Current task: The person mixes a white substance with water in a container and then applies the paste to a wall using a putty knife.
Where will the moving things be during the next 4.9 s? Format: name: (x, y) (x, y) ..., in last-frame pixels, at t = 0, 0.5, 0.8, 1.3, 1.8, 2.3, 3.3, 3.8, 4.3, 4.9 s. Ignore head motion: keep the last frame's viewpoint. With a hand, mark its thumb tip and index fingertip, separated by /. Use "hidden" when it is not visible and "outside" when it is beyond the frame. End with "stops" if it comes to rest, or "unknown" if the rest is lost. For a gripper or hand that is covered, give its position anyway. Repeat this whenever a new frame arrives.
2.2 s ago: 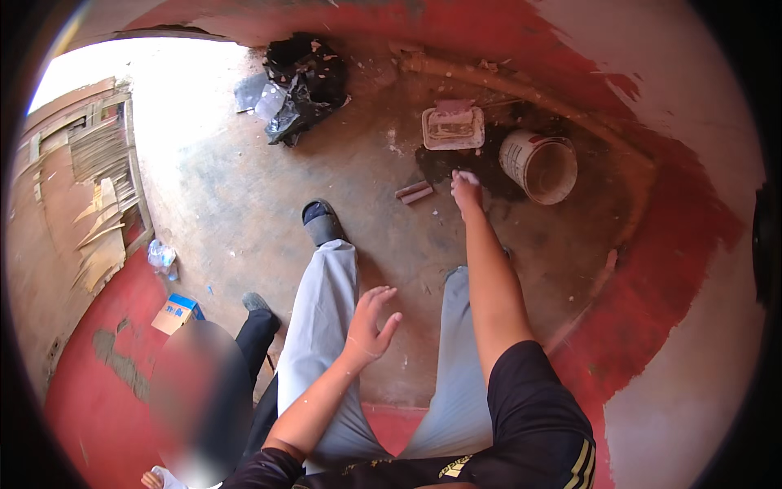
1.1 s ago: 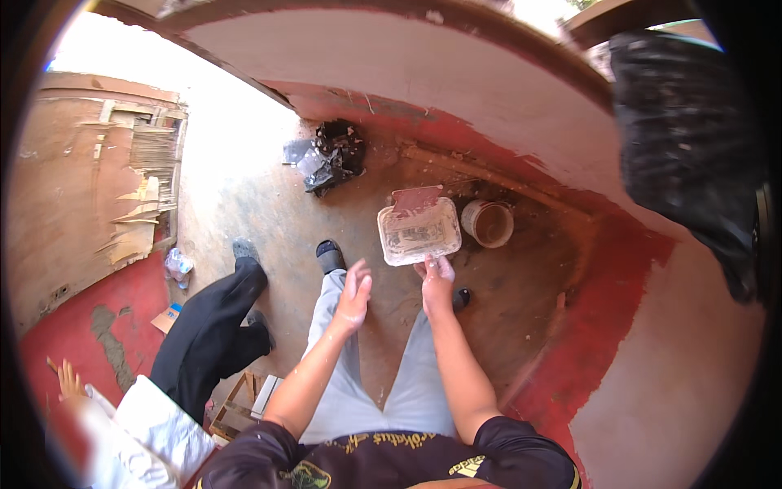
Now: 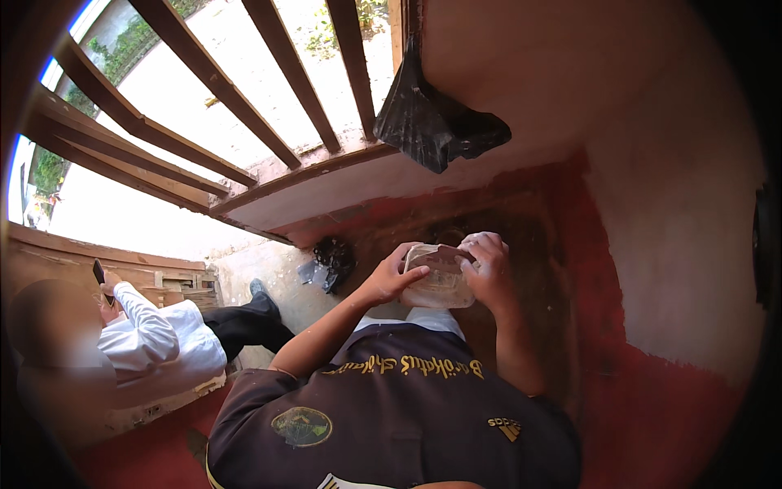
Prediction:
rectangular plastic container: (436, 280) (431, 236) (396, 206) (366, 201) (376, 207) (391, 210) (405, 205) (408, 202) (407, 202) (405, 212)
flat pink putty scraper: (450, 257) (522, 166) (455, 104) (453, 114) hidden hidden hidden hidden hidden hidden
left hand: (428, 270)/(425, 247) (413, 229)/(404, 209) (375, 197)/(375, 186) (346, 189)/(349, 183) (361, 198)/(362, 189) (378, 200)/(376, 175) (397, 197)/(407, 180) (399, 194)/(404, 165) (397, 193)/(399, 159) (399, 202)/(414, 176)
right hand: (463, 260)/(464, 252) (542, 188)/(543, 183) (479, 116)/(480, 112) (463, 126)/(465, 120) (460, 137)/(453, 123) (450, 132)/(450, 122) (439, 130)/(442, 123) (434, 134)/(440, 127) (432, 132)/(439, 127) (429, 136)/(435, 132)

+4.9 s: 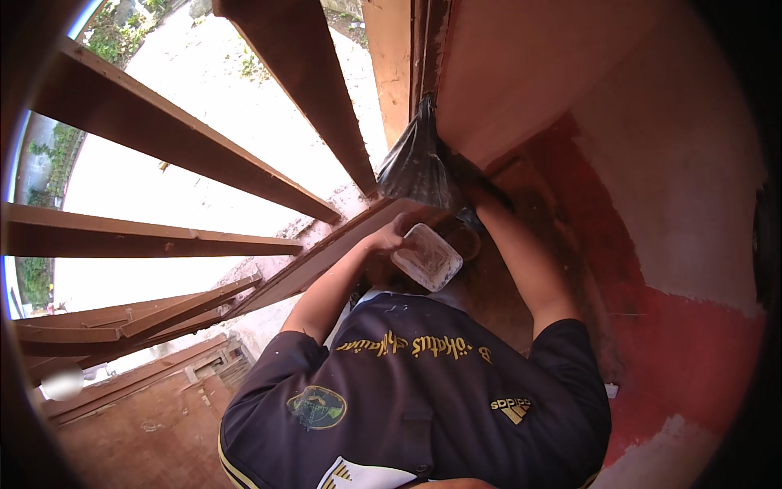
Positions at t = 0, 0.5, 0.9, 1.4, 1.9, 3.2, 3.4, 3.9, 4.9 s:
rectangular plastic container: (428, 257) (444, 255) (447, 260) (448, 258) (442, 266) (409, 269) (405, 272) (411, 273) (417, 273)
left hand: (419, 250)/(423, 211) (435, 252)/(433, 224) (448, 250)/(438, 235) (443, 253)/(433, 227) (444, 252)/(439, 228) (399, 264)/(393, 244) (386, 265)/(384, 251) (392, 264)/(393, 252) (397, 263)/(400, 254)
right hand: (431, 167)/(433, 156) (414, 180)/(418, 166) (417, 169)/(416, 157) (419, 170)/(417, 160) (429, 174)/(426, 164) (457, 180)/(449, 162) (466, 176)/(457, 158) (481, 166)/(472, 158) (491, 147)/(479, 138)

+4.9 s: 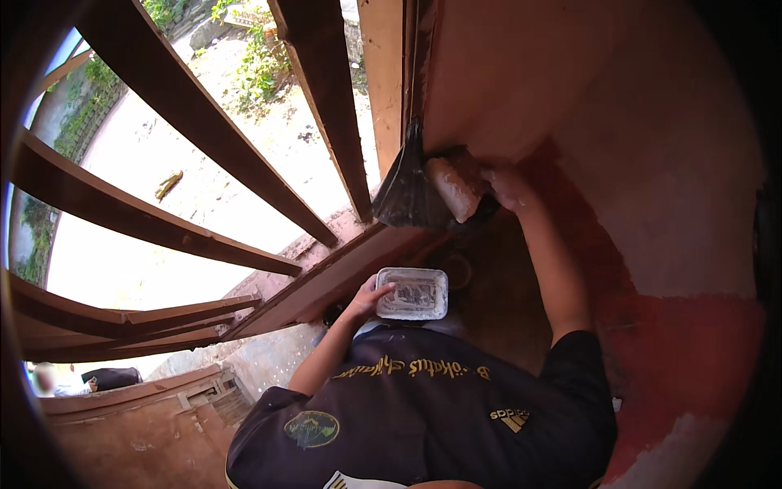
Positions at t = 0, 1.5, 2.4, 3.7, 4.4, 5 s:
rectangular plastic container: (412, 293) (451, 264) (426, 254) (419, 268) stops
flat pink putty scraper: (457, 183) (461, 249) (462, 180) hidden hidden (459, 171)
left hand: (393, 283)/(395, 276) (428, 235)/(448, 240) (389, 238)/(408, 238) (396, 250)/(388, 231) (395, 255)/(395, 238) (392, 255)/(398, 238)
right hand: (475, 169)/(465, 162) (483, 260)/(474, 250) (485, 181)/(486, 172) (428, 192)/(420, 179) (457, 184)/(444, 175) (482, 155)/(468, 147)

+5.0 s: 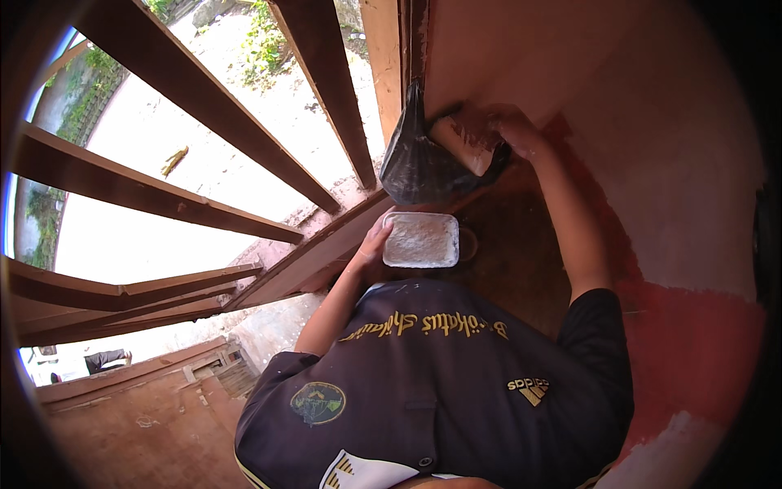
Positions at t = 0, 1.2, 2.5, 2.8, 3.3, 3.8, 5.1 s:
rectangular plastic container: (420, 240) (482, 247) (528, 289) (524, 284) (515, 286) (514, 281) (521, 251)
flat pink putty scraper: (464, 139) (494, 251) (553, 281) (544, 285) (540, 281) (538, 286) (544, 277)
left hand: (394, 222)/(401, 206) (460, 222)/(477, 228) (516, 269)/(524, 264) (506, 266)/(515, 260) (498, 264)/(509, 260) (496, 264)/(506, 259) (494, 239)/(503, 235)
right hand: (488, 124)/(474, 115) (506, 254)/(499, 241) (566, 289)/(560, 279) (558, 293)/(551, 285) (549, 292)/(544, 286) (550, 299)/(545, 295) (554, 282)/(554, 273)

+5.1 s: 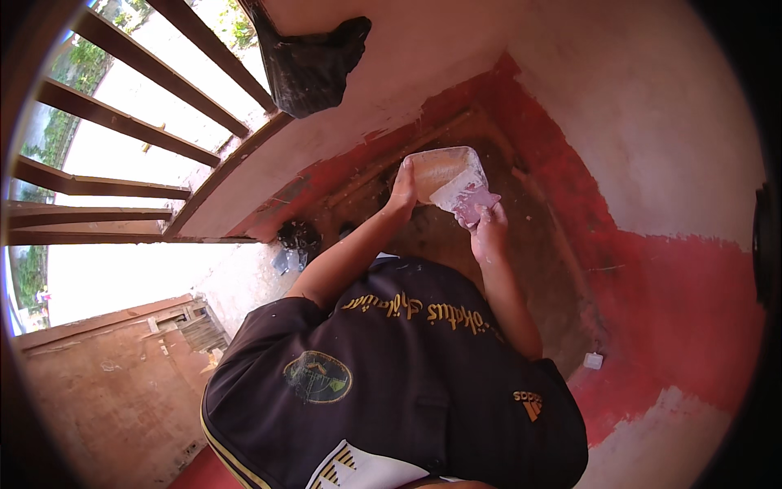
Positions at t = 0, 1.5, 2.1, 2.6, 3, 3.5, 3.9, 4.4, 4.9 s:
rectangular plastic container: (442, 175) (390, 231) (407, 247) (405, 253) (394, 264) (387, 252) (390, 259) (390, 253) (378, 250)
flat pink putty scraper: (466, 198) (387, 293) (420, 324) (431, 331) (395, 307) (380, 304) (378, 302) (377, 306) (372, 311)
left hand: (406, 159)/(423, 160) (349, 208)/(375, 213) (369, 225)/(389, 226) (360, 232)/(379, 229) (357, 239)/(380, 242) (349, 225)/(371, 230) (354, 233)/(377, 238) (354, 228)/(373, 230) (339, 228)/(359, 230)
right hand: (478, 204)/(478, 195) (403, 304)/(405, 292) (431, 341)/(441, 325) (441, 345)/(447, 335) (417, 330)/(413, 323) (404, 331)/(390, 319) (400, 327)/(387, 316) (399, 332)/(387, 319) (391, 335)/(380, 324)

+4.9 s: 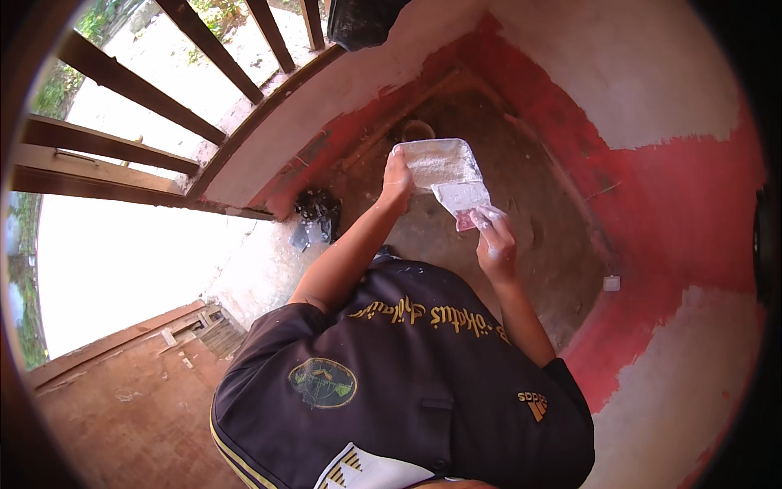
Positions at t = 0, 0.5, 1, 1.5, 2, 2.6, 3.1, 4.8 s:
rectangular plastic container: (437, 165) (433, 165) (434, 157) (435, 154) (432, 156) (432, 156) (448, 159) (508, 139)
flat pink putty scraper: (463, 203) (482, 202) (492, 193) (473, 186) (476, 193) (493, 204) (479, 167) (541, 161)
left hand: (398, 149)/(414, 152) (393, 157)/(404, 157) (396, 150)/(405, 149) (394, 149)/(407, 146) (392, 151)/(405, 149) (392, 150)/(403, 148) (411, 150)/(424, 149) (478, 131)/(483, 130)
right hand: (484, 224)/(475, 212) (491, 225)/(484, 212) (503, 214)/(499, 201) (493, 184)/(491, 173) (496, 190)/(495, 177) (510, 198)/(513, 184) (503, 185)/(496, 175) (559, 179)/(557, 172)

